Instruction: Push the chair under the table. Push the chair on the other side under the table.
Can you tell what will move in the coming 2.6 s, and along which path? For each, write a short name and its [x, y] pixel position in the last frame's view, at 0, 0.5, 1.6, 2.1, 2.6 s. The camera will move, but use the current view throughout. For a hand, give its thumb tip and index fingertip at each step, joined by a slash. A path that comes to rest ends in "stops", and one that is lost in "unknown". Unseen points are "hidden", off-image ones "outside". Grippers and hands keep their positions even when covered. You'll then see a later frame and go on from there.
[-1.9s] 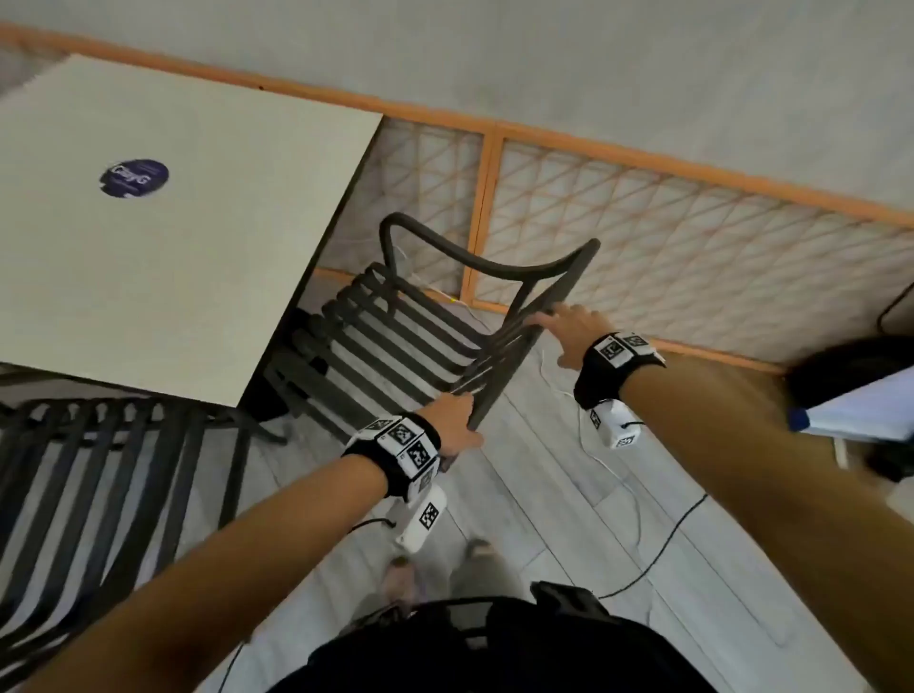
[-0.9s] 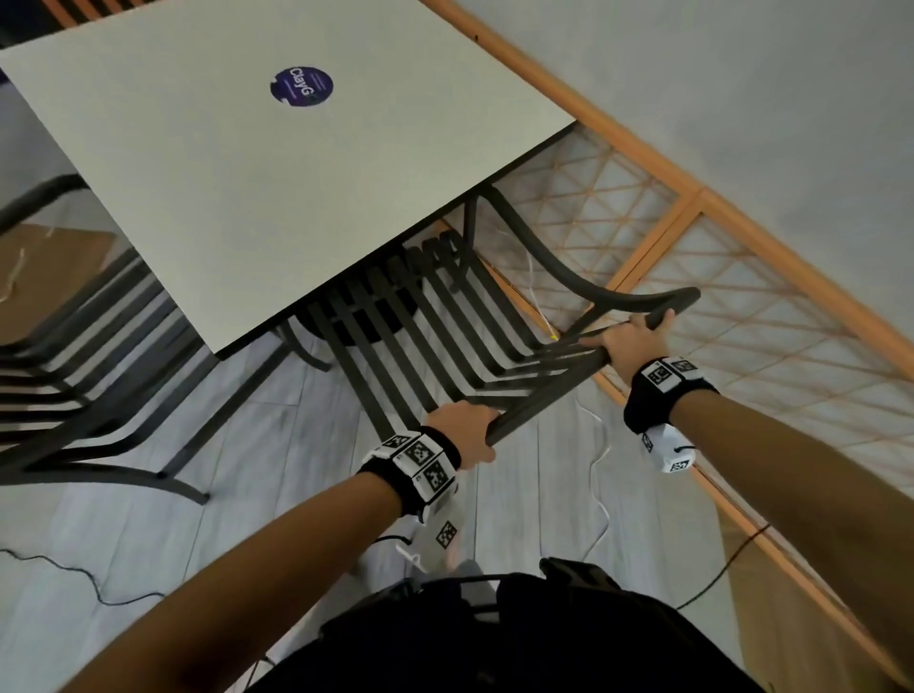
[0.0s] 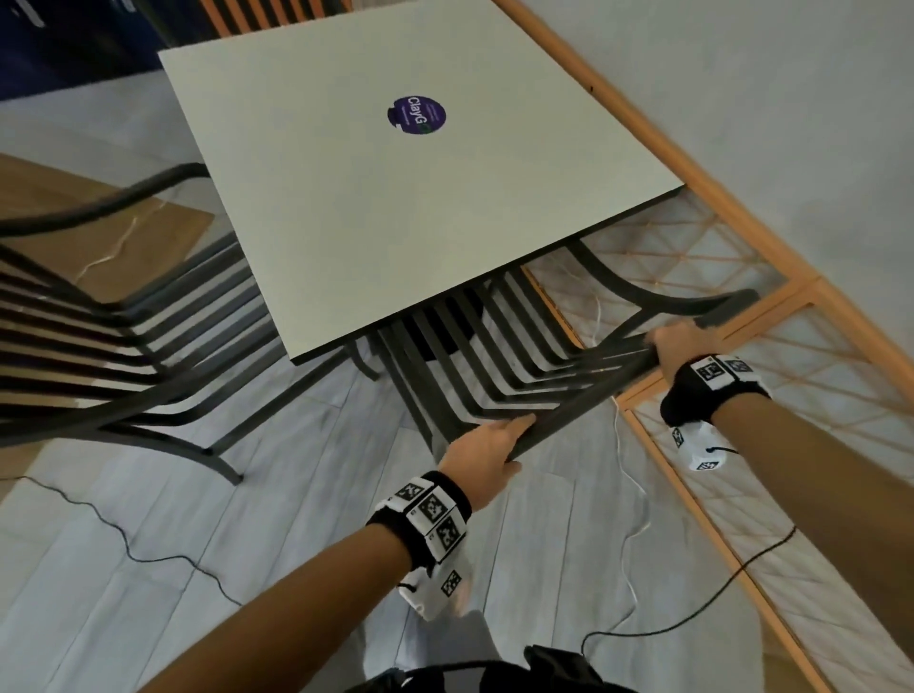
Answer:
dark slatted metal armchair: [521, 364] outside stops
dark slatted metal armchair: [136, 336] [136, 336] [32, 299] [4, 281] outside
left hand: [520, 460]/[532, 412] [162, 601]/[182, 560] outside outside outside
right hand: [659, 357]/[655, 346] [324, 378]/[309, 382] outside outside outside

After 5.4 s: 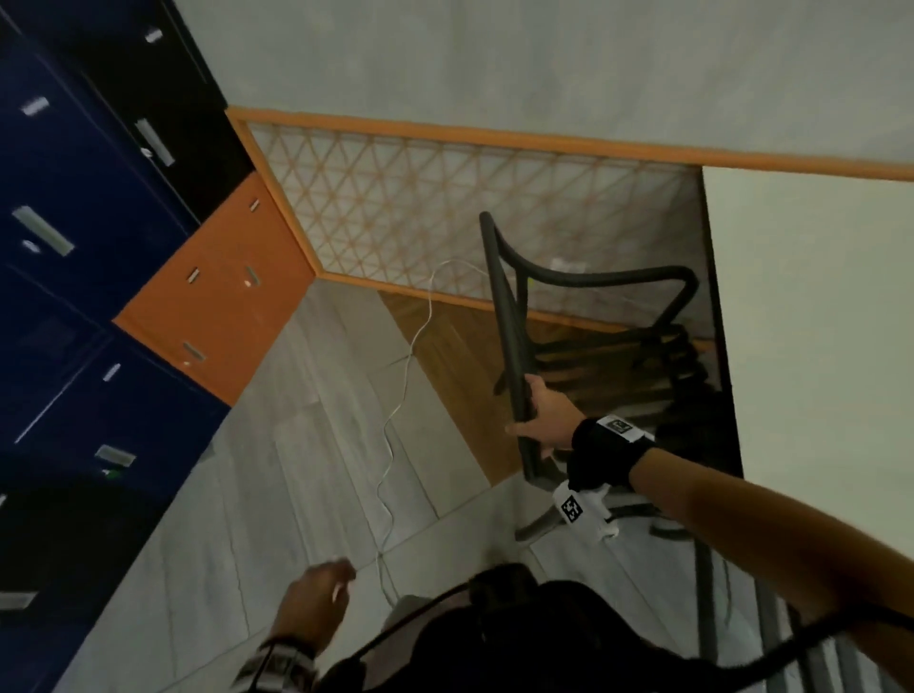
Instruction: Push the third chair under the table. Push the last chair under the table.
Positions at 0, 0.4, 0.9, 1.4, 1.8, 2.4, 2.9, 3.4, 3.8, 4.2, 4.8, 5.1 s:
dark slatted metal armchair: [771, 636] [771, 636] [771, 636] [771, 636] [771, 636] [771, 636] [771, 636] [771, 636] [771, 636] [771, 636] [771, 636] outside
dark slatted metal armchair: hidden [573, 335] [572, 307] [602, 281] [629, 281] [612, 310] [613, 314] [612, 322] [615, 341] stops

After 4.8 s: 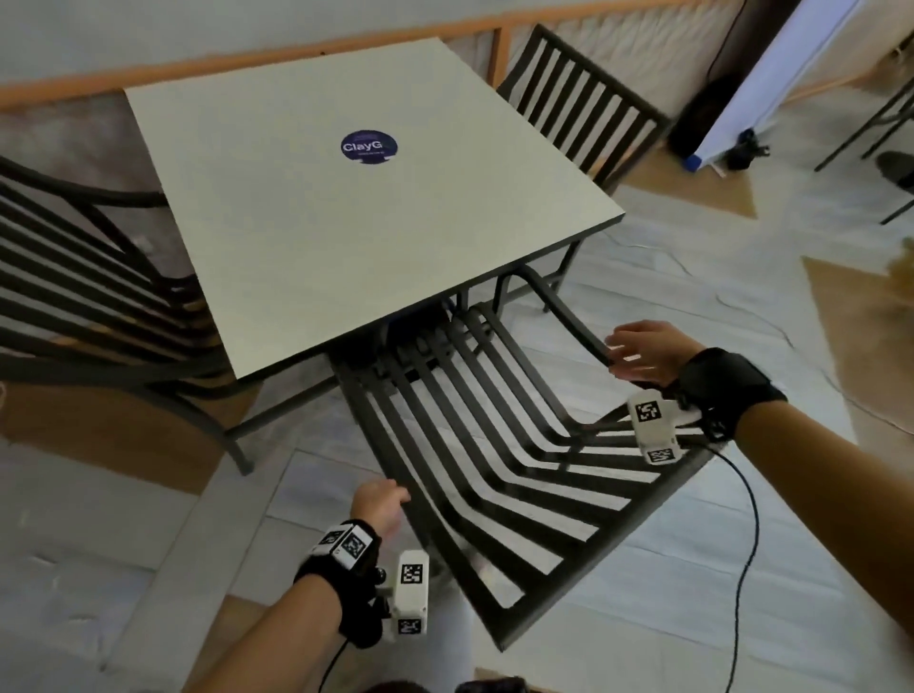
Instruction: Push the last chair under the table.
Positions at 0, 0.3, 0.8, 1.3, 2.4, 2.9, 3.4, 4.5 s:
dark slatted metal armchair: [507, 450] [518, 447] [509, 464] [505, 473] [455, 416] stops
left hand: [405, 497]/[411, 493] [436, 467]/[407, 472] [417, 478]/[384, 462] [415, 504]/[381, 475] [646, 282]/[631, 261] [719, 171]/[701, 160] [631, 173]/[615, 166] [626, 180]/[615, 177]
right hand: [606, 343]/[609, 343] [589, 327]/[590, 332] [588, 362]/[592, 351] [596, 371]/[600, 367] [701, 251]/[690, 245] [741, 123]/[729, 117] [656, 109]/[649, 88] [645, 111]/[641, 99]

